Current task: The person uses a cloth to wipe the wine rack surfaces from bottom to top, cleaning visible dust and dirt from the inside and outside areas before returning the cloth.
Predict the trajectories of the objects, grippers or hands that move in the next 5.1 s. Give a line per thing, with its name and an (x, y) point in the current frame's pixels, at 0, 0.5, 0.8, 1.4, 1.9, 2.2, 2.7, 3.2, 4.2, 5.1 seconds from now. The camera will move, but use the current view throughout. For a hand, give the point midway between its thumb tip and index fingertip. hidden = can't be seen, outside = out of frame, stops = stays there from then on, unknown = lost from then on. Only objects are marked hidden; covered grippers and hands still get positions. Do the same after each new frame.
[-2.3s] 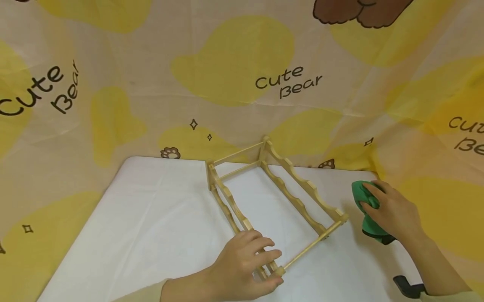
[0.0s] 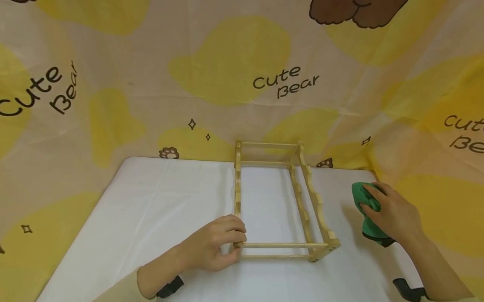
green cloth with black trim: (372, 213) (370, 213) (368, 214) (362, 226) (351, 246) (337, 262) (315, 266) (311, 265) (266, 262) (282, 263)
left hand: (237, 247) (238, 236) (237, 233) stops
right hand: (361, 198) (361, 200) (358, 199) (354, 217) (344, 244) (327, 264) (302, 277) (297, 269) (250, 259) (267, 260)

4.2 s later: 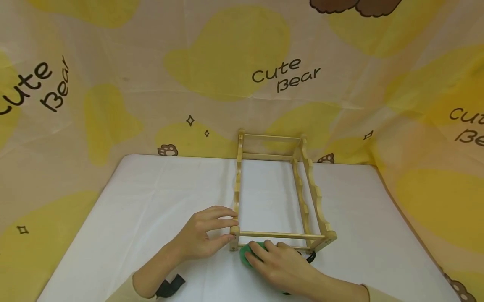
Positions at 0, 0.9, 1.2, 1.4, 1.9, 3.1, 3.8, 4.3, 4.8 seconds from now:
green cloth with black trim: (267, 261) (283, 261) (297, 263) (305, 264) (321, 267) (333, 255) (292, 251) (269, 248) (267, 248)
right hand: (250, 258) (268, 259) (282, 260) (290, 261) (303, 279) (321, 256) (279, 252) (254, 250) (253, 250)

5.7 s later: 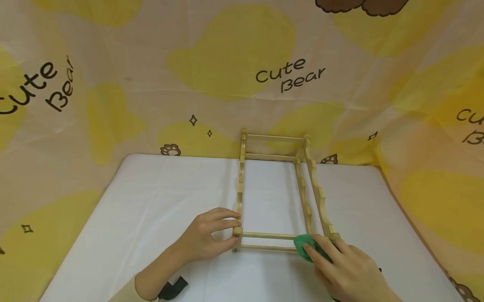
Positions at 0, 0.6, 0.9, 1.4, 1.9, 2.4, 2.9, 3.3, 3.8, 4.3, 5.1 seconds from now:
wooden wine rack: (279, 191) (279, 192) (279, 192) (280, 191) (278, 197) (274, 207) (276, 209) (275, 205) (274, 200) (272, 194) (275, 189)
green cloth with black trim: (319, 255) (340, 258) (350, 257) (366, 248) (373, 235) (375, 232) (378, 230) (380, 228) stops
left hand: (237, 234) (239, 236) (241, 234) (242, 236) (233, 238) (219, 229) (213, 217) (210, 204) (209, 188) (209, 174) (209, 170)
right hand: (308, 254) (331, 256) (341, 254) (355, 241) (363, 223) (365, 217) (370, 216) (373, 213) (374, 210) stops

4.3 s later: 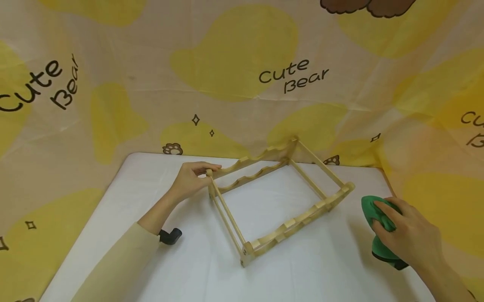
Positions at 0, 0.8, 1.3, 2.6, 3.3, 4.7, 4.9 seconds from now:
green cloth with black trim: (383, 230) (384, 229) (381, 229) (379, 235) (363, 247) (328, 246) (323, 244)
left hand: (212, 174) (212, 170) (233, 213) (226, 218) (221, 208) stops
right hand: (376, 212) (377, 211) (375, 212) (371, 219) (351, 240) (315, 242) (310, 241)

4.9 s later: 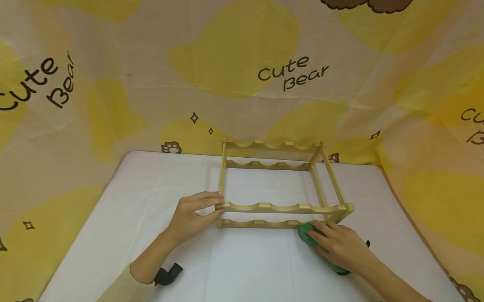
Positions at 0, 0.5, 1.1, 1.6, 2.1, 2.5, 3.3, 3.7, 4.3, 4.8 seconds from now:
green cloth with black trim: (322, 242) (315, 241) (303, 239) (287, 238) (266, 236) (251, 235) (268, 236) (282, 238) (305, 240) (333, 248)
right hand: (310, 239) (301, 238) (286, 238) (269, 241) (246, 238) (232, 238) (249, 237) (264, 239) (287, 242) (315, 243)

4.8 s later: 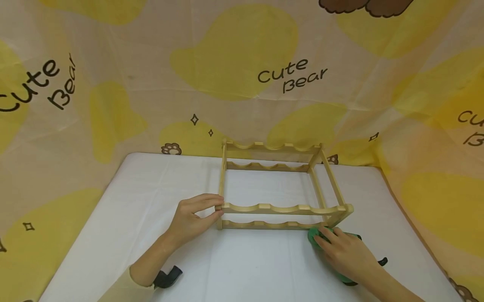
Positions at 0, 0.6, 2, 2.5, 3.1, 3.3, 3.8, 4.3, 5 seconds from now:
green cloth with black trim: (333, 248) (352, 244) (335, 230) (327, 228) (298, 222) (290, 221) (278, 228) (259, 226) (285, 231)
right hand: (315, 243) (338, 240) (322, 227) (312, 230) (279, 231) (271, 230) (259, 236) (242, 233) (269, 235)

